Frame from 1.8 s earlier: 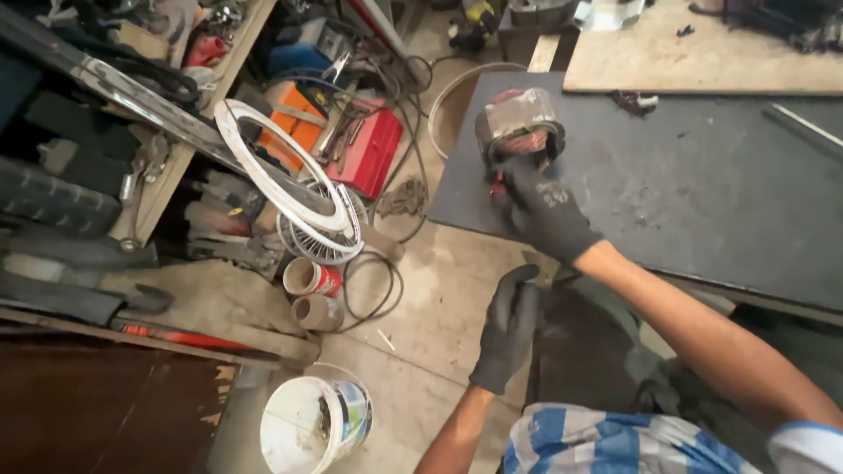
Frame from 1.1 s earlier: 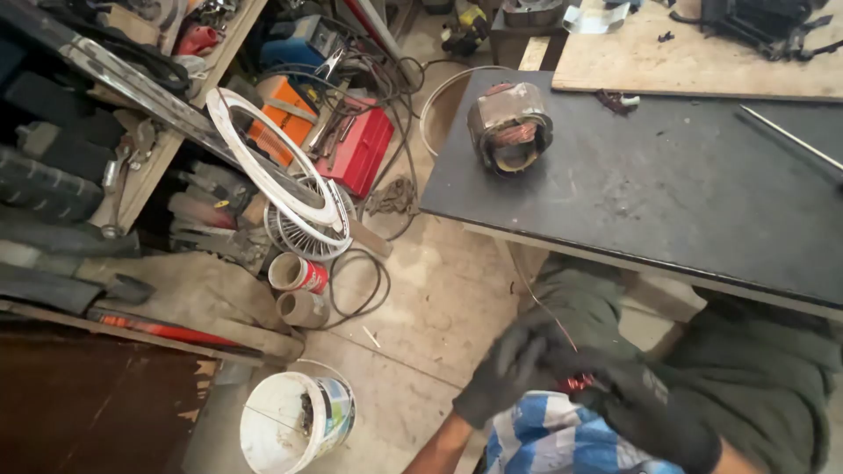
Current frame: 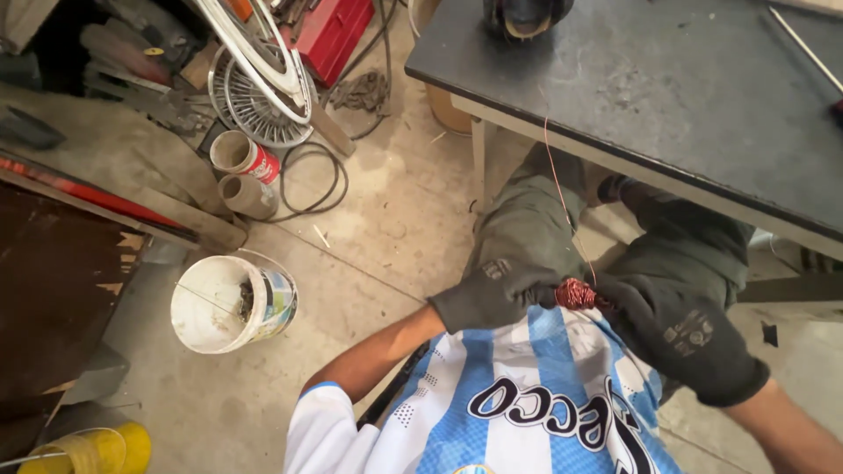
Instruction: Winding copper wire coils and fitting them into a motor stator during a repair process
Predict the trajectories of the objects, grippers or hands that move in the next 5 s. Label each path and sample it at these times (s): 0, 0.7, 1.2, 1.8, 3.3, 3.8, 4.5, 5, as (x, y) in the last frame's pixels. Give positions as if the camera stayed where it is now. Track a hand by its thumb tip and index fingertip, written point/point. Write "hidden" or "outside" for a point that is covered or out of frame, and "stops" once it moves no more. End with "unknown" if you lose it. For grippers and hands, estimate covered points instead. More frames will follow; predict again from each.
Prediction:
copper wire bundle: (576, 294) (574, 297) (564, 282) (532, 261) (502, 211) (515, 188) (533, 149) (518, 130)
left hand: (542, 295)/(567, 286) (532, 282)/(542, 292) (530, 271)/(541, 254) (502, 271)/(511, 255) (480, 202)/(485, 221) (512, 179)/(515, 196) (521, 146)/(527, 162) (495, 110)/(501, 125)
right hand: (616, 300)/(614, 266) (628, 297)/(610, 271) (604, 294)/(594, 287) (560, 264)/(550, 243) (526, 201)/(538, 219) (538, 195)/(554, 188) (560, 152)/(569, 131) (545, 113)/(557, 159)

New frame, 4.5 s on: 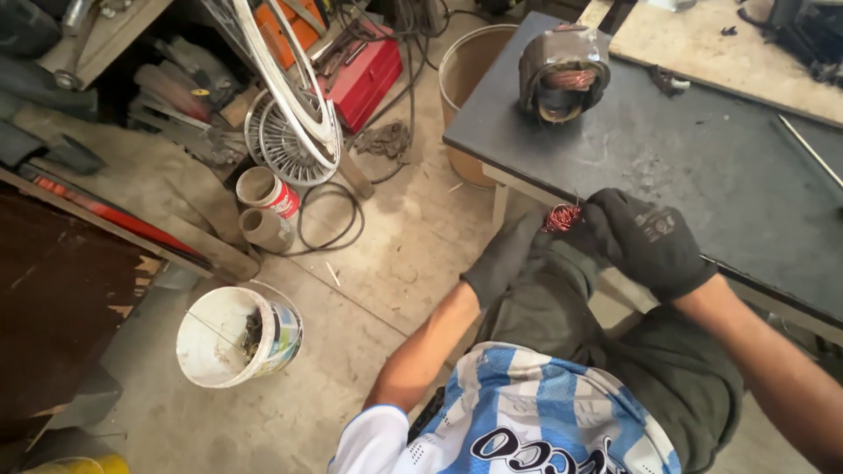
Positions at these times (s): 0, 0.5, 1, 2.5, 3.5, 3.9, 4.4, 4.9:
copper wire bundle: (562, 217) (550, 200) (542, 177) (551, 132) (548, 115) (551, 128) (581, 135) (591, 124)
left hand: (552, 214)/(556, 228) (530, 181)/(533, 193) (530, 184)/(522, 174) (521, 128)/(523, 127) (519, 114)/(526, 107) (529, 139)/(534, 126) (558, 151)/(563, 140) (564, 146)/(574, 128)
right hand: (590, 223)/(599, 205) (578, 188)/(587, 230) (565, 165)/(554, 177) (580, 134)/(573, 122) (571, 118)/(567, 107) (579, 130)/(577, 117) (587, 135)/(593, 126) (600, 120)/(605, 107)

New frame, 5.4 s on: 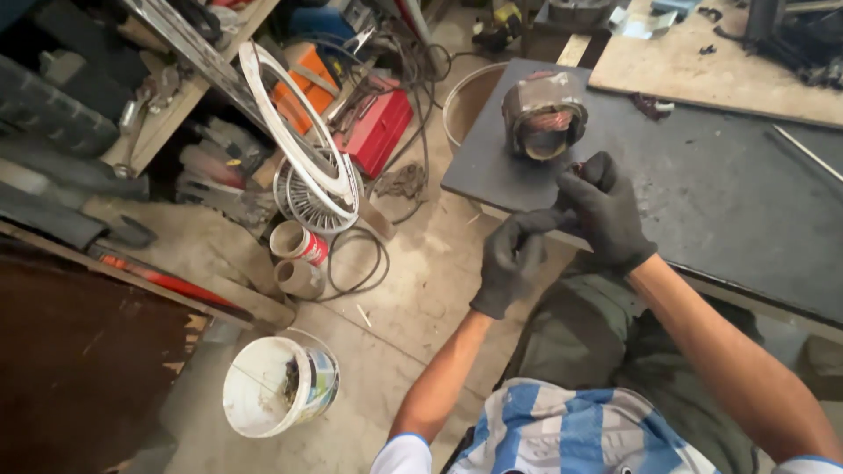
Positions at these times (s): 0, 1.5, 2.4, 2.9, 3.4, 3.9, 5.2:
copper wire bundle: (577, 169) (601, 202) hidden hidden (672, 438) (656, 436) (646, 384)
metal motor stator with copper windings: (544, 116) (530, 124) (536, 122) (544, 118) (546, 136) stops
left hand: (541, 227)/(551, 218) (495, 141)/(487, 115) (497, 142)/(513, 124) (541, 146)/(496, 98) (682, 463)/(696, 392) (648, 440)/(654, 403) (643, 391)/(652, 358)
right hand: (563, 166)/(586, 181) (573, 176)/(580, 193) (681, 463)/outside (751, 469)/outside (727, 429)/(741, 374) (693, 424)/(635, 451) (664, 406)/(661, 372)

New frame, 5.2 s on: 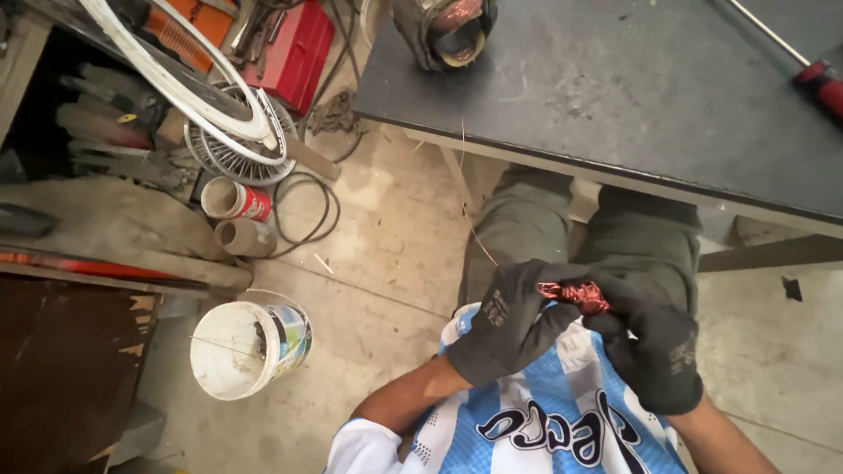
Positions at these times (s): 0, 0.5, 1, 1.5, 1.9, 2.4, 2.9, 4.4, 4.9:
copper wire bundle: (581, 296) (579, 334) (565, 291) (556, 305) (540, 294) (553, 296) (556, 277) (506, 298) (510, 306)
left hand: (573, 308)/(584, 270) (578, 351)/(595, 305) (568, 309)/(569, 266) (560, 331)/(568, 282) (563, 316)/(555, 272) (562, 303)/(568, 262) (534, 276)/(562, 246) (472, 301)/(477, 283) (477, 309)/(472, 301)
right hand: (601, 313)/(598, 280) (604, 309)/(534, 327) (579, 300)/(590, 275) (573, 304)/(583, 343) (571, 298)/(545, 293) (578, 295)/(566, 259) (534, 296)/(543, 271) (526, 302)/(531, 277) (541, 306)/(563, 332)

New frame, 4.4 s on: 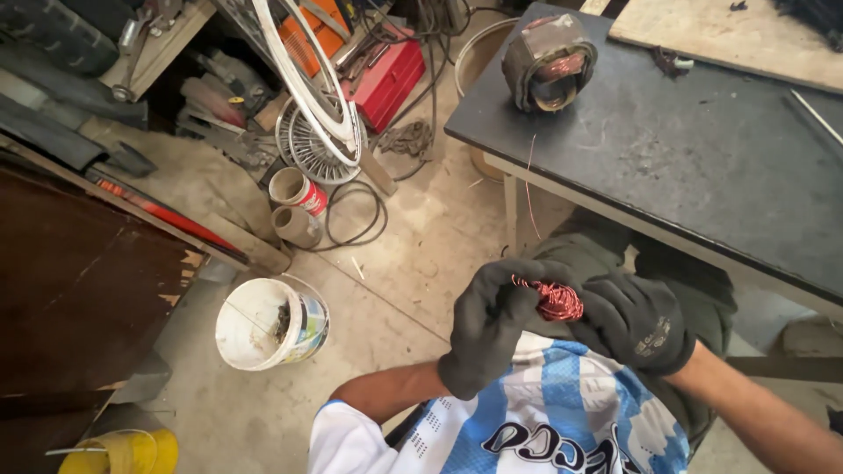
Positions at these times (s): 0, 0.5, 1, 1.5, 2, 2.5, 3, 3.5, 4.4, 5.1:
copper wire bundle: (557, 302) (554, 317) (560, 310) (557, 280) (543, 260) (554, 243) (545, 208) (535, 172) (543, 141) (563, 128)
left hand: (531, 291)/(538, 276) (526, 309)/(520, 304) (539, 317)/(538, 300) (534, 275)/(531, 279) (531, 259)/(538, 256) (539, 227)/(538, 245) (522, 203)/(527, 228) (519, 164)/(514, 196) (533, 131)/(530, 156) (510, 116)/(510, 138)
right hand: (571, 314)/(580, 295) (582, 323)/(599, 354) (589, 300)/(606, 324) (582, 275)/(585, 276) (561, 236)/(571, 273) (570, 244)/(588, 250) (568, 210)/(570, 202) (558, 165)/(571, 175) (541, 153)/(526, 117) (552, 138)/(563, 110)

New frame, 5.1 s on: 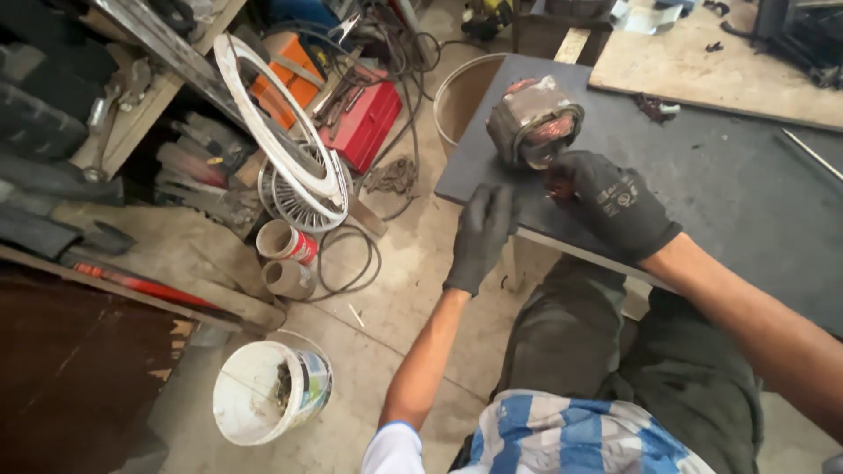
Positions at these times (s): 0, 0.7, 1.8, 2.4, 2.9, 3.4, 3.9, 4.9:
copper wire bundle: (560, 190) (574, 186) hidden hidden hidden (684, 430) (654, 416) (615, 423)
metal motor stator with copper windings: (535, 122) (542, 120) (546, 121) (550, 122) (560, 135) (571, 151) (547, 178) (547, 178)
left hand: (505, 187)/(507, 206) (561, 114)/(506, 93) (554, 93)/(537, 87) (563, 97)/(545, 91) unknown
right hand: (550, 201)/(558, 172) (546, 195)/(548, 174) (589, 280)/(601, 309) (622, 337)/(638, 379) (671, 395)/(670, 433) (700, 387)/(683, 394) (665, 376)/(614, 362) (644, 430)/(625, 403)

